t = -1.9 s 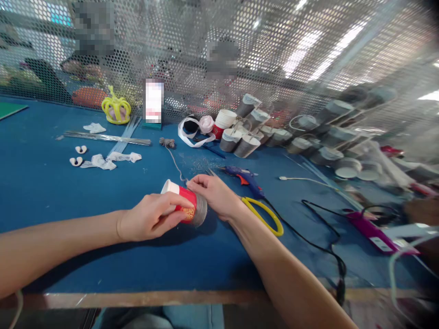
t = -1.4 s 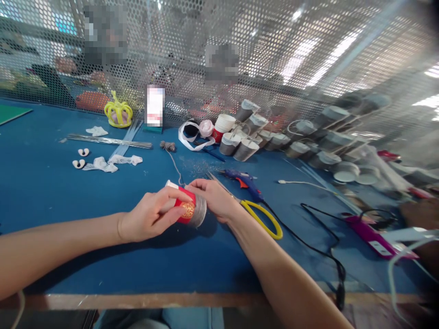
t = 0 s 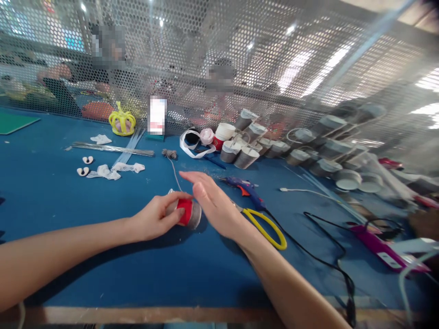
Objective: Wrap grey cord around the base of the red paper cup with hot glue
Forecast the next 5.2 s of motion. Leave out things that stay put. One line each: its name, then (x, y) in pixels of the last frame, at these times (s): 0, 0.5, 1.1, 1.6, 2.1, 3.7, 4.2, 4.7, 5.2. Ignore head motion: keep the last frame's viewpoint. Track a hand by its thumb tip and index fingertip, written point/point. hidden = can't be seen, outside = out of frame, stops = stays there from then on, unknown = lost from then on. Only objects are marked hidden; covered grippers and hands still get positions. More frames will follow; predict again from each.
red paper cup: (184, 211) (183, 210) (185, 214) (185, 212) (183, 202) stops
blue hot glue gun: (247, 189) (247, 189) (245, 187) (245, 187) (243, 188) (238, 217) (236, 212) (235, 208) (234, 204)
left hand: (185, 210)/(192, 203) (182, 210)/(192, 193) (185, 208)/(189, 208) (185, 213)/(190, 203) (183, 206)/(188, 199) (182, 205)/(189, 197) (183, 205)/(189, 198) (183, 207)/(189, 199) (183, 210)/(190, 202)
right hand: (191, 184)/(174, 178) (201, 178)/(188, 197) (233, 162)/(215, 173) (243, 187)/(246, 183) (228, 198)/(229, 202) (229, 222)/(232, 226) unknown

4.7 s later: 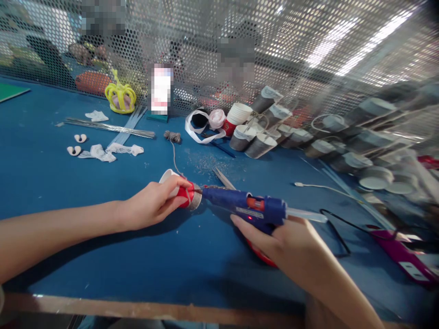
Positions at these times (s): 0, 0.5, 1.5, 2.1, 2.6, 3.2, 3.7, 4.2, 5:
blue hot glue gun: (247, 205) (246, 200) (246, 200) (249, 206) (251, 212) (245, 198) (250, 208) (252, 199) (254, 187)
left hand: (182, 198)/(190, 188) (183, 201)/(191, 193) (184, 202)/(191, 195) (183, 198)/(192, 191) (183, 198)/(191, 190) (185, 203)/(192, 198) (183, 198)/(191, 189) (184, 196)/(192, 191) (182, 202)/(190, 196)

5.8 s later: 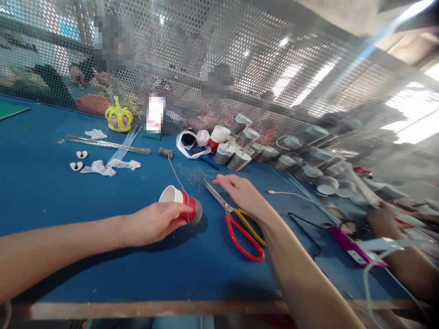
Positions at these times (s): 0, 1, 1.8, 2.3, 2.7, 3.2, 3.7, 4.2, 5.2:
red paper cup: (183, 207) (187, 218) (190, 218) (188, 218) (188, 219) (185, 202) (179, 207) (179, 209) (176, 205)
grey cord: (175, 173) (191, 177) (181, 178) (179, 176) (179, 177) (177, 172) stops
left hand: (185, 220)/(191, 214) (184, 220)/(192, 206) (182, 226)/(194, 219) (182, 222)/(193, 212) (182, 219)/(191, 206) (180, 214)/(192, 201) (182, 197)/(189, 191) (180, 201)/(182, 204) (177, 195)/(176, 196)
right hand: (214, 177)/(210, 187) (203, 180)/(203, 188) (188, 194)/(192, 202) (185, 196)/(189, 205) (182, 198)/(187, 205) (206, 188)/(189, 195) (189, 208)/(181, 192) (237, 165)/(210, 175) (226, 198)/(224, 199)

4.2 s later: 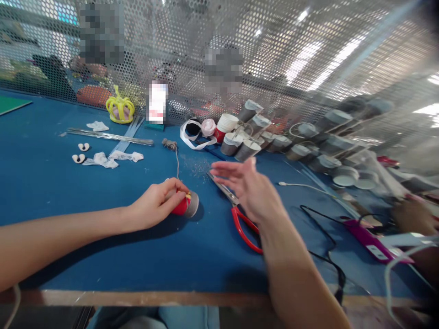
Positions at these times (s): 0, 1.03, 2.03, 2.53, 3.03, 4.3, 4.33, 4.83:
blue hot glue gun: (250, 180) (249, 177) (234, 209) (233, 209) (235, 209) (237, 208) (237, 207) (236, 200)
left hand: (184, 193)/(186, 196) (180, 187)/(180, 189) (181, 185)/(181, 187) (181, 184)/(181, 188) (181, 186)/(182, 190) (180, 190)/(183, 192) (180, 190)/(183, 192) (180, 196)/(184, 196)
right hand: (247, 154)/(217, 166) (233, 189)/(232, 191) (230, 217)/(219, 223) (226, 218)/(221, 219) (235, 217)/(219, 222) (229, 215)/(224, 220) (228, 215)/(223, 221) (221, 210)/(232, 221)

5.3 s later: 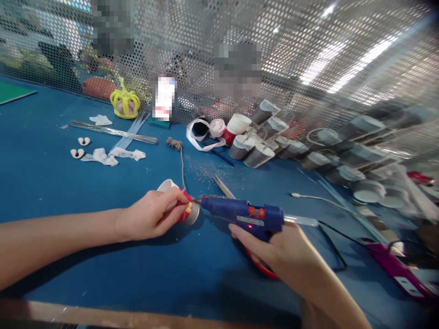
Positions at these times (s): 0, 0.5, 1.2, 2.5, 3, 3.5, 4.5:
blue hot glue gun: (248, 217) (246, 214) (246, 217) (244, 232) (245, 232) (245, 232) (267, 177)
left hand: (181, 207)/(186, 207) (181, 208)/(187, 210) (182, 206)/(187, 208) (183, 196)/(184, 197) (183, 196)/(185, 199) (183, 196)/(184, 199) (184, 213)/(191, 213)
right hand: (230, 219)/(240, 238) (227, 220)/(237, 234) (231, 222)/(242, 239) (230, 237)/(231, 246) (237, 227)/(232, 240) (234, 231)/(231, 243) (254, 180)/(258, 188)

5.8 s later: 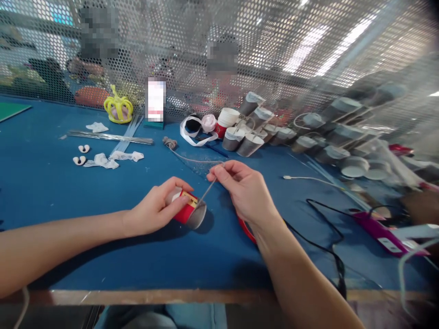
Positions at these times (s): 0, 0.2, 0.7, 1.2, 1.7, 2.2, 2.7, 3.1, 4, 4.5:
red paper cup: (187, 208) (187, 210) (189, 216) (191, 214) (191, 213) (190, 212) (184, 190) (183, 189) (191, 207) (191, 212)
grey cord: (197, 162) (196, 165) (190, 171) (186, 173) (182, 171) (180, 168) (176, 158) (175, 157) (180, 170) (164, 166)
left hand: (188, 196)/(190, 194) (190, 196)/(191, 193) (190, 210)/(195, 204) (186, 212)/(196, 208) (185, 211)/(194, 208) (185, 209)/(194, 208) (182, 196)/(189, 185) (185, 186)/(188, 171) (190, 211)/(200, 203) (190, 214)/(201, 205)
right hand: (212, 166)/(214, 173) (212, 166)/(214, 173) (202, 173)/(206, 181) (193, 181)/(199, 189) (189, 186)/(197, 196) (186, 187)/(195, 197) (204, 173)/(204, 195) (196, 190)/(206, 198) (219, 171)/(189, 186) (181, 152)/(168, 173)

